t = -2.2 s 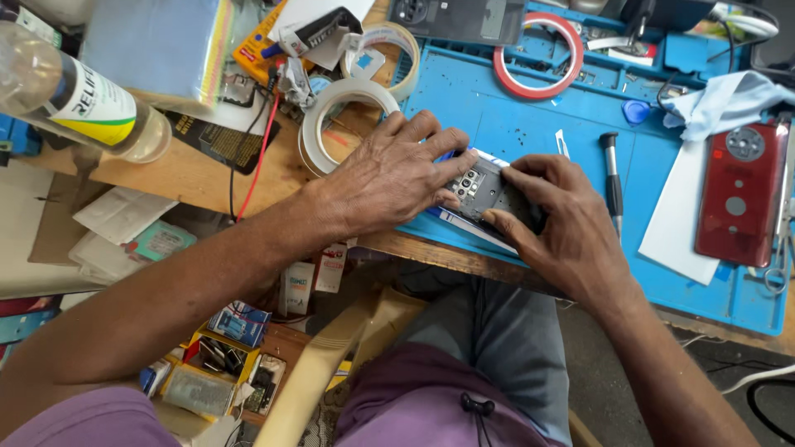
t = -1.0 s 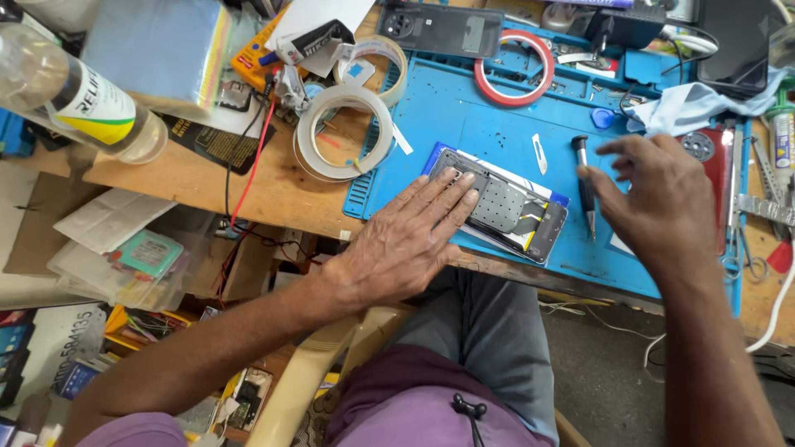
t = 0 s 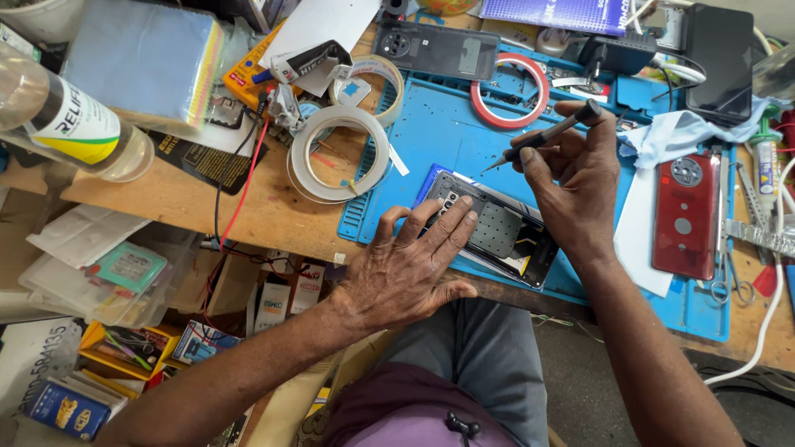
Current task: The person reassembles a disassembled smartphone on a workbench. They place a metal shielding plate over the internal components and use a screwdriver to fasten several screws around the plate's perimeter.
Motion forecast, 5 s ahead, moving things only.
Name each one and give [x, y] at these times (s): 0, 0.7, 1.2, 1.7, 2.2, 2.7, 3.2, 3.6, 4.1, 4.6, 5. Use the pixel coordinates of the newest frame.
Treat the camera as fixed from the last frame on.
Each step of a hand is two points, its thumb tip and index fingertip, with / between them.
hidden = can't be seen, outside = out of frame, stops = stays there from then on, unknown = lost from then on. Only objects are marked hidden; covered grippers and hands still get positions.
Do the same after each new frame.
black and silver precision screwdriver: [544, 137] [542, 179] [540, 181] [543, 184] [544, 184] [547, 186] [541, 187] [540, 187] [541, 185] [506, 191] [502, 185]
left hand: [474, 289]/[466, 214] [462, 273]/[462, 224] [461, 274]/[462, 224] [461, 274]/[463, 222] [461, 265]/[470, 211] [462, 263]/[465, 213] [461, 264]/[464, 214] [460, 262]/[465, 214] [461, 260]/[466, 213] [458, 263]/[465, 213] [454, 261]/[464, 212]
right hand: [525, 151]/[559, 112] [536, 191]/[601, 133] [534, 194]/[595, 142] [535, 194]/[598, 143] [535, 196]/[599, 145] [536, 199]/[606, 148] [529, 198]/[598, 147] [527, 198]/[594, 148] [530, 197]/[599, 150] [499, 204]/[526, 155] [483, 192]/[496, 144]

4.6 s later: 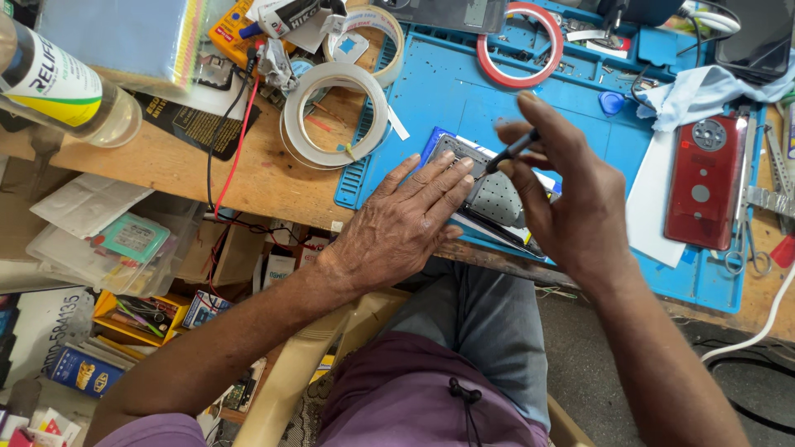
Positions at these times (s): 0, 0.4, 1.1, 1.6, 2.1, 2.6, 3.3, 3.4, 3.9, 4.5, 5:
black and silver precision screwdriver: [511, 151] [505, 144] [504, 139] [509, 149] [594, 91] [539, 103] [559, 119] [560, 121] [564, 120] [555, 122] [556, 124]
left hand: [460, 232]/[468, 179] [455, 229]/[466, 179] [453, 242]/[477, 196] [457, 242]/[476, 196] [466, 246]/[485, 180] [466, 248]/[481, 184] [467, 245]/[485, 184] [468, 242]/[482, 178] [470, 234]/[478, 155] stops
right hand: [504, 169]/[533, 112] [486, 155]/[501, 100] [482, 159]/[499, 91] [486, 159]/[502, 96] [578, 90]/[654, 25] [518, 111]/[568, 45] [547, 117]/[609, 61] [551, 117]/[613, 60] [559, 112]/[622, 59] [544, 118]/[604, 65] [544, 122]/[607, 70]

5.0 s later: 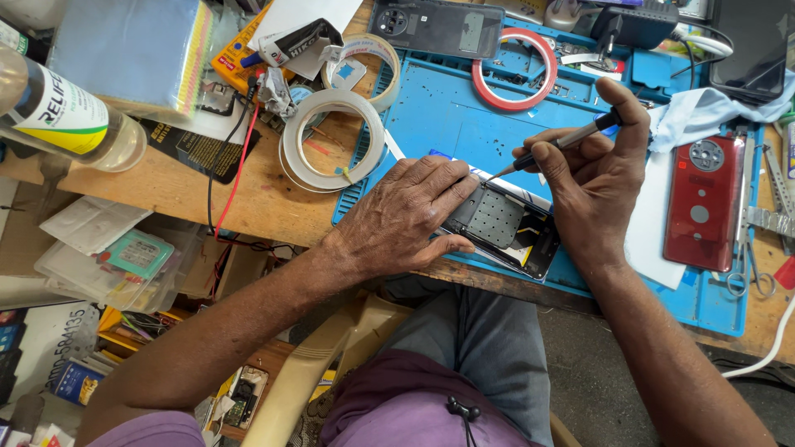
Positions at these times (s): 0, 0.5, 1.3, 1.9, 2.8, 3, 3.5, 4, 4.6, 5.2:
black and silver precision screwdriver: [550, 148] [502, 155] [511, 151] [514, 149] [568, 114] [579, 134] [531, 178] [527, 177] [537, 182] [531, 189]
left hand: [468, 254]/[473, 177] [468, 252]/[473, 177] [465, 242]/[472, 183] [464, 243]/[470, 180] [448, 210]/[460, 161] [445, 207]/[463, 168] [450, 215]/[463, 167] [451, 215]/[463, 168] [460, 227]/[463, 167] [455, 215]/[465, 164]
right hand: [539, 145]/[599, 96] [490, 176]/[489, 113] [482, 158]/[501, 87] [499, 166]/[509, 102] [575, 100]/[624, 53] [583, 126]/[641, 80] [527, 166]/[566, 122] [520, 168]/[558, 124] [534, 172]/[582, 131] [525, 178]/[570, 137]

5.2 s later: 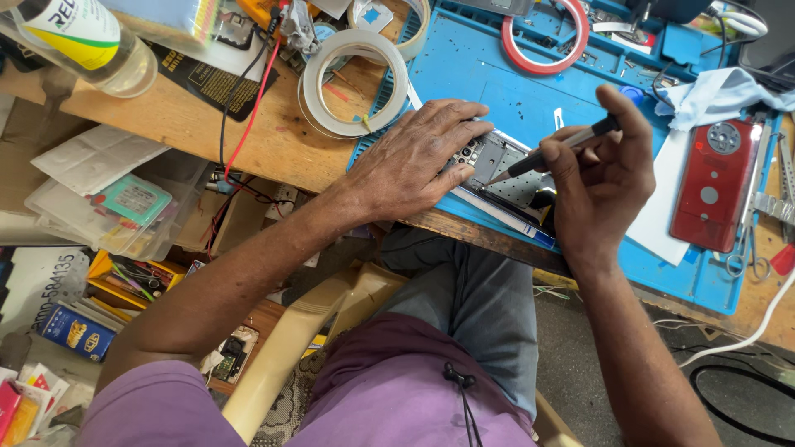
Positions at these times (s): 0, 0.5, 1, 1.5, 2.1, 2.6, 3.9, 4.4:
black and silver precision screwdriver: [551, 153] [513, 160] [509, 155] [520, 152] [621, 90] [603, 58] [545, 68] [539, 73]
left hand: [471, 175]/[486, 124] [448, 185]/[471, 118] [443, 187]/[468, 109] [444, 184]/[462, 111] [452, 187]/[469, 139] [445, 185]/[466, 126] [450, 184]/[455, 94] [449, 184]/[456, 96]
right hand: [547, 141]/[599, 101] [497, 170]/[513, 117] [487, 169]/[504, 109] [498, 173]/[524, 113] [627, 85]/[725, 27] [584, 59]/outside [534, 73]/[605, 5] [524, 79]/[594, 12]

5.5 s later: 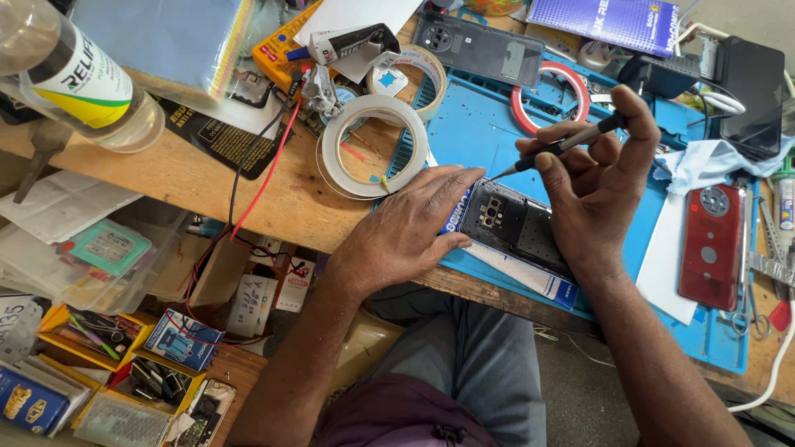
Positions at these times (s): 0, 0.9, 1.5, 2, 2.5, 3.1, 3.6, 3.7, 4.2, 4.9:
black and silver precision screwdriver: [556, 148] [544, 136] [547, 135] [550, 137] [526, 153] [510, 156] [509, 153] [518, 151] [522, 150] [653, 114]
left hand: [468, 245]/[477, 163] [468, 244]/[478, 168] [468, 243]/[477, 167] [467, 243]/[478, 167] [467, 243]/[479, 172] [463, 242]/[481, 204] stops
right hand: [539, 156]/[614, 103] [532, 130]/[582, 83] [531, 132]/[586, 82] [533, 142]/[600, 89] [504, 155]/[537, 106] [498, 161]/[519, 99] [499, 161]/[519, 94] [495, 153]/[528, 85] [496, 164]/[534, 95] [610, 128]/[712, 68]

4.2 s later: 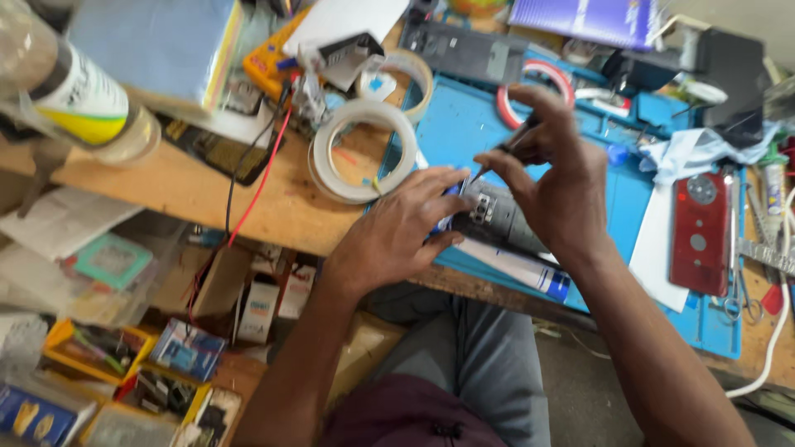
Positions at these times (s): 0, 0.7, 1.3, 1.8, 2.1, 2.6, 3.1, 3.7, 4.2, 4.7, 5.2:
black and silver precision screwdriver: [507, 147] [631, 107] [590, 142] [573, 147] [555, 149] [554, 150] [556, 152] [512, 144] [512, 144] [524, 143] [517, 150]
left hand: [457, 238]/[467, 202] [457, 239]/[472, 198] [459, 242]/[471, 183] [459, 242]/[468, 171] [457, 244]/[470, 186] stops
right hand: [484, 162]/[515, 93] [592, 122]/[683, 60] [574, 139]/[639, 92] [565, 146]/[631, 95] [548, 148]/[604, 95] [545, 153]/[600, 98] [544, 158]/[602, 111] [497, 159]/[519, 91] [501, 156]/[516, 97] [497, 150]/[532, 81] [489, 161]/[525, 87]

